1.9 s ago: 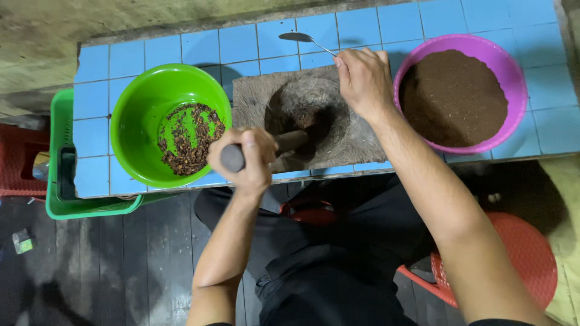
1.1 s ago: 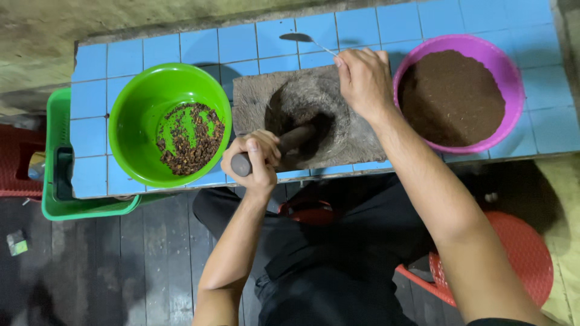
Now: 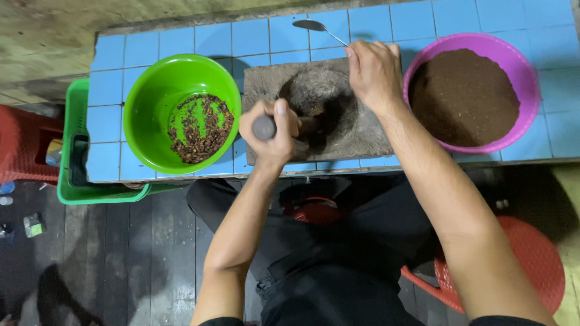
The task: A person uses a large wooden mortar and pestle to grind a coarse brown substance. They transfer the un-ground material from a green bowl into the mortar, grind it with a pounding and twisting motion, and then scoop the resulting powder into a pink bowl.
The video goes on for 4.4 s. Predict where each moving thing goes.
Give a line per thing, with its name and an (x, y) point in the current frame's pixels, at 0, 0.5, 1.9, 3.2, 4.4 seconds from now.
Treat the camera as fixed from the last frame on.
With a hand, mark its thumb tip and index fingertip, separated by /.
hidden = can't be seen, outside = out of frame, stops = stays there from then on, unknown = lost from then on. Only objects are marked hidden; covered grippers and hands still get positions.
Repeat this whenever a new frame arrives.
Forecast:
wooden pestle: (286, 127) (306, 129) (279, 127) (270, 116) (294, 122)
left hand: (281, 104)/(278, 131) (320, 126)/(309, 141) (262, 113)/(269, 138) (243, 122)/(250, 146) (284, 110)/(288, 129)

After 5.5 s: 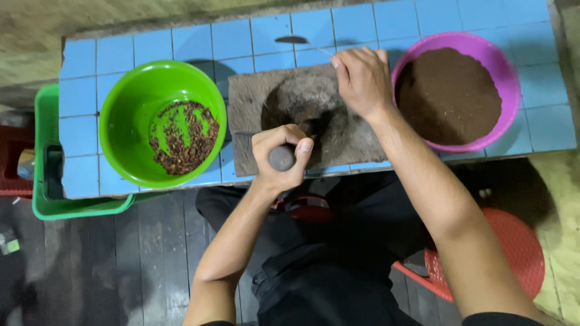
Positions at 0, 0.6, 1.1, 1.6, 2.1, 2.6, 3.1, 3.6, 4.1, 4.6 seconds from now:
wooden pestle: (294, 142) (278, 161) (308, 151) (270, 139) (288, 135) (256, 157) (283, 148) (252, 152) (281, 148) (255, 161)
left hand: (307, 140)/(297, 158) (272, 204)/(266, 211) (330, 179)/(321, 181) (263, 140)/(251, 155) (299, 114)/(293, 130) (237, 158)/(240, 181) (277, 137)/(279, 151) (222, 142)/(227, 172) (271, 138)/(276, 155) (220, 171)/(228, 196)

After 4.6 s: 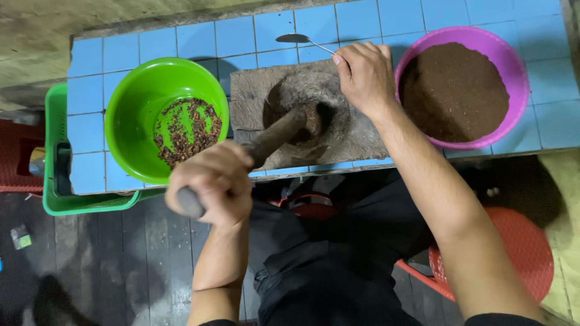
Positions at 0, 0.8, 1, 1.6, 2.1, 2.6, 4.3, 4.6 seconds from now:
wooden pestle: (253, 152) (275, 151) (260, 150) (286, 151) (293, 140) (290, 150) (303, 133) (282, 136)
left hand: (217, 162)/(226, 187) (257, 145)/(258, 165) (232, 163)/(237, 193) (274, 144)/(274, 165) (299, 158)/(290, 170) (288, 156)/(281, 173) (324, 135)/(310, 149) (276, 134)/(277, 152)

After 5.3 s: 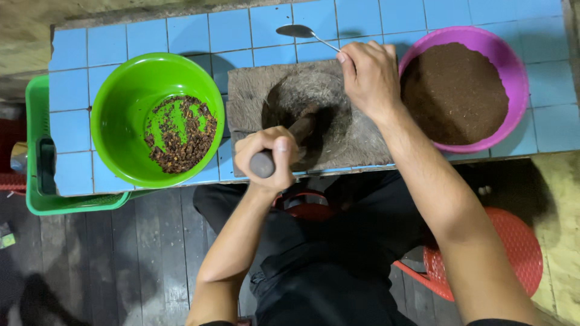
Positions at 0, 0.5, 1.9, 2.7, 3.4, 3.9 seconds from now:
wooden pestle: (287, 140) (254, 151) (277, 139) (266, 169) (291, 154) (288, 143)
left hand: (283, 135)/(279, 155) (230, 146)/(236, 166) (275, 127)/(275, 146) (262, 204)/(264, 213) (294, 162)/(283, 179) (293, 163)/(281, 175)

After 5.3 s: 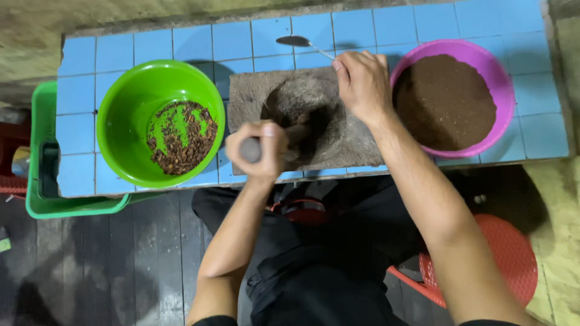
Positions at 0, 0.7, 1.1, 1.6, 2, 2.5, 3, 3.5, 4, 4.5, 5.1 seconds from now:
wooden pestle: (280, 139) (286, 141) (258, 145) (289, 138) (271, 143) (278, 138) (270, 151) (292, 142) (250, 144) (229, 139) (285, 131)
left hand: (271, 124)/(273, 138) (287, 138)/(282, 155) (221, 133)/(231, 151) (289, 132)/(288, 145) (246, 132)/(250, 150) (273, 151)/(266, 170) (251, 144)/(253, 163) (301, 140)/(297, 152) (191, 132)/(210, 155) (156, 130)/(171, 153) (287, 108)/(281, 132)

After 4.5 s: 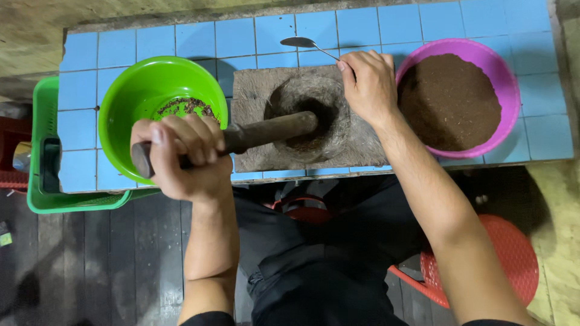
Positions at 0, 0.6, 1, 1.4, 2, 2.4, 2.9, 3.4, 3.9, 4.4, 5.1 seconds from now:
wooden pestle: (237, 138) (293, 130) (275, 136) (316, 121) (304, 131) (336, 127) (285, 138) (292, 133) (272, 156) (299, 143) (286, 144)
left hand: (166, 128)/(180, 150) (295, 107)/(288, 131) (262, 127)/(253, 154) (343, 103)/(327, 124) (326, 126)/(306, 159) (364, 114)/(348, 131) (275, 120)/(278, 145) (294, 113)/(290, 142) (259, 163)/(261, 185) (312, 148)/(302, 163) (286, 157)/(277, 174)

